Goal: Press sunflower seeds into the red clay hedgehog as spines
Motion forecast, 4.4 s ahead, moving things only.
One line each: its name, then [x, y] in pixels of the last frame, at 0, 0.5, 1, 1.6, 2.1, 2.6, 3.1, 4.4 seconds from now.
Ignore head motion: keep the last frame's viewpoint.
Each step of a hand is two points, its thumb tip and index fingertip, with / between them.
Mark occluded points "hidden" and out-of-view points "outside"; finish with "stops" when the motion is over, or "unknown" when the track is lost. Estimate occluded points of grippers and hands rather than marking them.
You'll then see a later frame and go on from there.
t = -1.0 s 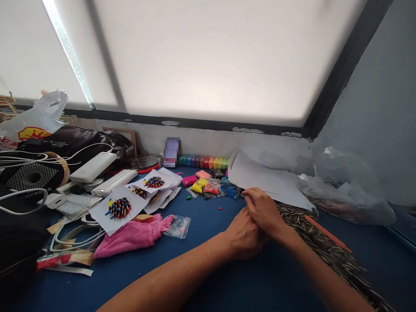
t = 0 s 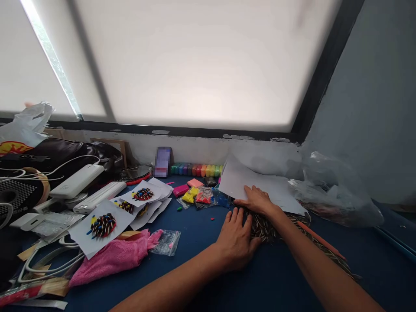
small white paper sheet: hidden hidden [258, 189] [238, 247] outside outside stops
left hand: [262, 238]/[252, 214] [263, 239]/[253, 214] [251, 213]/[252, 210] [231, 223]/[242, 224] [259, 264]/[261, 271] [256, 240]/[265, 241] [255, 240]/[266, 241] outside/[247, 259]

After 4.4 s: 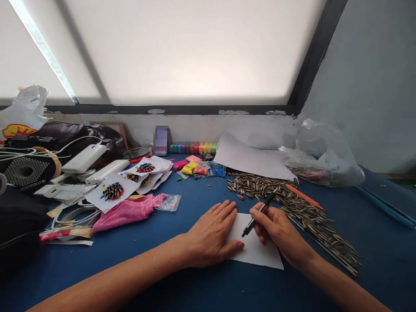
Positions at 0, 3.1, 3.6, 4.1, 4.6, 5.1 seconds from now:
black and clear pen: [258, 215] [265, 232] [264, 231] [290, 221] [279, 215] [254, 209]
right hand: [246, 208]/[254, 219] [253, 231]/[244, 228] [251, 232]/[243, 228] [263, 215]/[251, 220] [253, 215]/[253, 219] [235, 210]/[239, 223]

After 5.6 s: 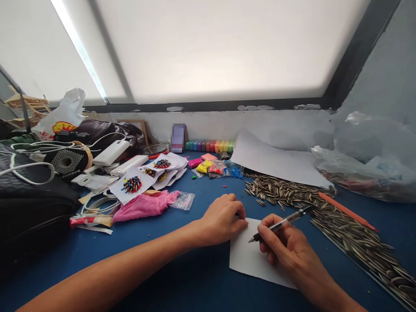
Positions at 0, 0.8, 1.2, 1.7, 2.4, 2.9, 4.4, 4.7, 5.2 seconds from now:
black and clear pen: [281, 224] [281, 224] [305, 223] [290, 221] [291, 224] [290, 226] [290, 230] [291, 231] [291, 227]
left hand: [245, 223]/[242, 220] [238, 220]/[244, 212] [243, 219]/[251, 219] [243, 217]/[252, 218] stops
right hand: [256, 223]/[259, 237] [257, 224]/[260, 238] [268, 220]/[262, 228] [267, 219]/[266, 238] [264, 222]/[265, 239] [265, 223]/[264, 239] [263, 227]/[265, 246] [262, 227]/[263, 245] [264, 225]/[263, 241]

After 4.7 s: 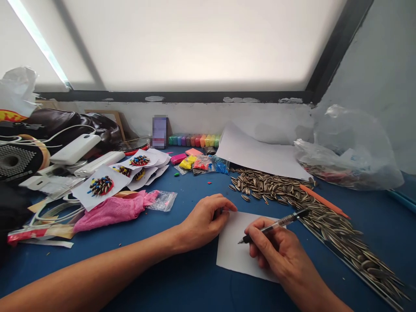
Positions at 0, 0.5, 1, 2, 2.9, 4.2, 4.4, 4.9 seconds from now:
black and clear pen: [274, 226] [274, 223] [273, 222] [273, 219] [269, 203] [267, 217] [268, 217] [274, 215]
left hand: [226, 213]/[236, 215] [224, 213]/[236, 214] [230, 212]/[236, 212] [226, 212]/[235, 210] [238, 274]/[244, 207] [233, 279]/[242, 207] [236, 277]/[240, 205] [239, 271]/[244, 208]
right hand: [245, 225]/[247, 242] [247, 222]/[247, 238] [245, 224]/[246, 240] [247, 222]/[245, 236] [244, 208]/[251, 220] [237, 225]/[243, 237] [239, 223]/[243, 239] [244, 216]/[249, 234]

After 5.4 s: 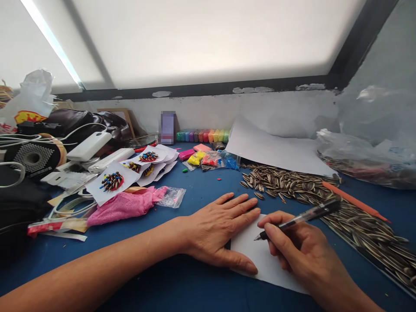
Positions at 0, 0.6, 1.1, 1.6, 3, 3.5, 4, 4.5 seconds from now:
small white paper sheet: [268, 249] [268, 249] [268, 249] [268, 249] [265, 239] [264, 214] [268, 212] [264, 207]
black and clear pen: [297, 221] [294, 216] [298, 219] [331, 194] [327, 235] stops
left hand: [257, 279]/[267, 212] [250, 240]/[261, 211] [241, 215]/[241, 215] [240, 215]/[237, 216] [235, 203]/[238, 205] [235, 190]/[234, 191] [243, 195]/[235, 198] [240, 188]/[233, 193]
right hand: [260, 222]/[262, 237] [261, 218]/[266, 237] [259, 219]/[255, 226] [302, 193]/[291, 208] [324, 203]/[291, 195] [294, 205]/[295, 218] [301, 197]/[296, 210] [306, 192]/[304, 204]

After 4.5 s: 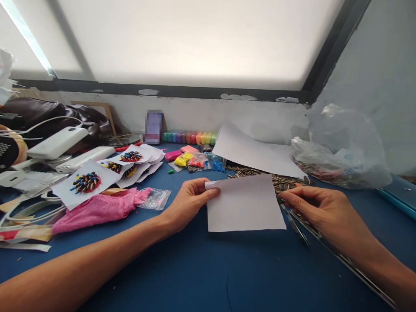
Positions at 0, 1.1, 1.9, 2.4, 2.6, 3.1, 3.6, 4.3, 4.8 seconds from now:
small white paper sheet: [245, 205] [241, 206] [242, 239] [249, 237] [247, 241] stops
black and clear pen: [294, 225] [294, 225] [277, 215] [277, 217] [266, 216] [281, 212] [268, 215] [272, 216] [271, 221]
left hand: [224, 188]/[218, 193] [221, 189]/[218, 188] [222, 208]/[222, 212] [227, 213]/[227, 212] [226, 214]/[229, 207] [219, 211]/[229, 208] [222, 210]/[234, 214] [233, 270]/[249, 212] [235, 273]/[238, 202]
right hand: [280, 190]/[280, 201] [287, 297]/[303, 307] [296, 201]/[282, 209] [259, 210]/[257, 231] [253, 208]/[242, 223] [251, 219]/[256, 224] [248, 214]/[251, 231] [253, 213]/[261, 236] [244, 217]/[241, 226]

